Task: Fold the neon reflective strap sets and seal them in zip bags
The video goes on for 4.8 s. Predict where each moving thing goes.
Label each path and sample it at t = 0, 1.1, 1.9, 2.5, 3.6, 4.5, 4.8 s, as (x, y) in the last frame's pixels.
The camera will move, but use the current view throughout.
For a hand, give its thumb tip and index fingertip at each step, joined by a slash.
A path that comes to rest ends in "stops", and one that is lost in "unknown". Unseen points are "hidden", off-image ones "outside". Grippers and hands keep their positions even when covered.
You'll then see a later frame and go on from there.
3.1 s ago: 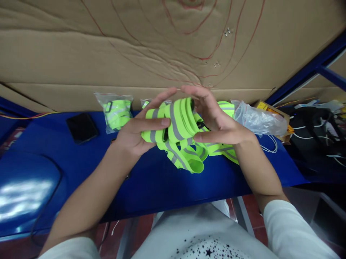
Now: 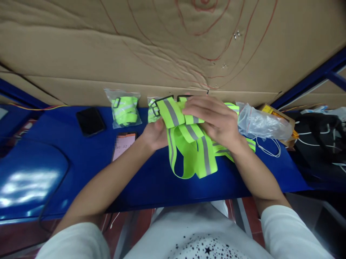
neon reflective strap set: (185, 133) (190, 122) (184, 113) (203, 144) (192, 155) (185, 155) (186, 160)
clear zip bag: hidden hidden hidden hidden hidden (262, 114) (188, 127)
right hand: (195, 117)/(176, 116) (198, 118)/(189, 107) (186, 121)/(188, 96) (199, 151)/(202, 138) (206, 171)/(206, 150) (254, 119)/(254, 117) (197, 144)/(193, 144)

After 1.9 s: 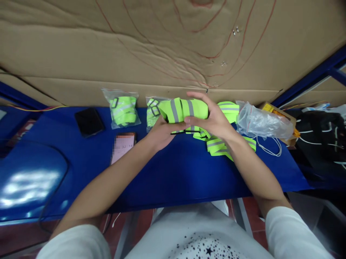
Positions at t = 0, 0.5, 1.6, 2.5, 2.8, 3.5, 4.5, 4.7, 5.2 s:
neon reflective strap set: (183, 113) (203, 144) (191, 155) (185, 155) (186, 160) (184, 162) (183, 164) (181, 160) (177, 151)
clear zip bag: hidden hidden hidden (263, 113) (188, 127) (193, 129) (188, 132) (186, 129) (181, 122)
left hand: (194, 126)/(190, 111) (209, 160)/(209, 149) (186, 161)/(173, 147) (186, 155)/(182, 149) (186, 161)/(183, 155) (184, 163)/(188, 153) (185, 161)/(184, 154) (184, 157)/(180, 154) (179, 149)/(172, 147)
right hand: (185, 121)/(187, 96) (199, 151)/(202, 138) (205, 172)/(206, 150) (255, 117)/(255, 116) (196, 144)/(193, 144) (191, 152)/(188, 147) (192, 153)/(183, 147) (195, 154)/(184, 145) (197, 151)/(190, 147)

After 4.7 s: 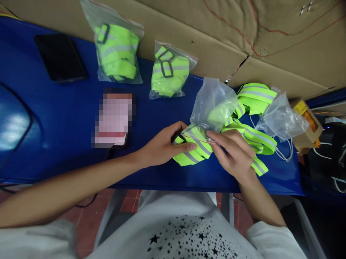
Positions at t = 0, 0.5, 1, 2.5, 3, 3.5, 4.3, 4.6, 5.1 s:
neon reflective strap set: (193, 147) (192, 135) (189, 140) (193, 132) (192, 129) (187, 125) (190, 131) (188, 127) (189, 125)
clear zip bag: (212, 108) (205, 97) (210, 105) (152, 54) (174, 98) (165, 105) (187, 121) (183, 117) (184, 115)
left hand: (199, 146)/(191, 139) (196, 134)/(185, 128) (192, 133)/(184, 128) (192, 137)/(191, 116) (198, 134)/(198, 122) (199, 134)/(197, 123) (195, 135)/(197, 132) (195, 132)/(197, 130) (189, 120)/(200, 124)
right hand: (212, 143)/(208, 132) (214, 140)/(210, 135) (208, 144)/(202, 143) (195, 150)/(196, 130) (198, 143)/(200, 134) (203, 139)/(211, 126) (190, 158)/(198, 127) (187, 153)/(194, 131) (192, 147)/(195, 135)

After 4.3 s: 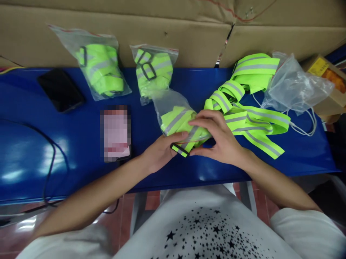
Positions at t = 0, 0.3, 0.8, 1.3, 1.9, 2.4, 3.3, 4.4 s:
neon reflective strap set: (183, 128) (180, 125) (181, 122) (181, 119) (181, 123) (180, 133) (178, 155) (176, 155)
clear zip bag: (177, 119) (172, 116) (173, 114) (173, 116) (179, 119) (179, 128) (179, 146) (177, 146)
left hand: (188, 131)/(193, 127) (187, 128)/(192, 125) (178, 118)/(194, 118) (191, 132)/(200, 136) (192, 133)/(205, 141) (186, 166)/(180, 116) (176, 118)/(180, 120) (176, 119)/(180, 117)
right hand: (189, 155)/(189, 123) (184, 151)/(186, 127) (189, 144)/(189, 131) (189, 140)/(189, 122) (190, 140)/(188, 133) unknown

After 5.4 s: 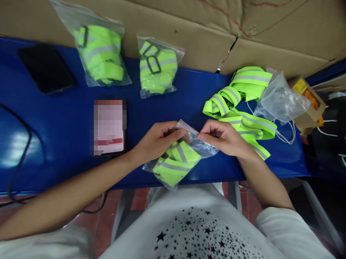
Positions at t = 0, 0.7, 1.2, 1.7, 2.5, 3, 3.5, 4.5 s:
neon reflective strap set: (176, 163) (175, 164) (174, 168) (171, 169) (192, 65) (189, 74) stops
clear zip bag: (179, 155) (177, 156) (176, 162) (174, 164) (194, 63) (192, 70) stops
neon reflective strap set with buckle: (241, 121) (241, 121) (241, 121) (241, 121) (237, 122) (246, 154) (216, 171) (212, 161)
right hand: (198, 138)/(202, 139) (193, 136)/(198, 139) (190, 137)/(194, 141) (188, 138)/(193, 141) (230, 118)/(225, 118) (258, 151)/(246, 141) (222, 144)/(218, 117) (214, 142)/(219, 110)

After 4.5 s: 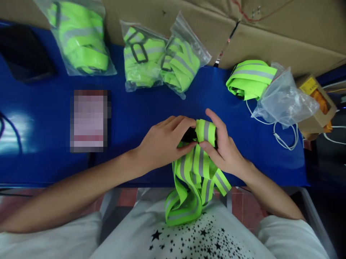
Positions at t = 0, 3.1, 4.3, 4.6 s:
neon reflective strap set with buckle: (197, 165) (194, 140) (206, 156) (202, 152)
right hand: (200, 145)/(207, 108) (321, 141)/outside (231, 155)/(229, 134) (221, 155)/(210, 132)

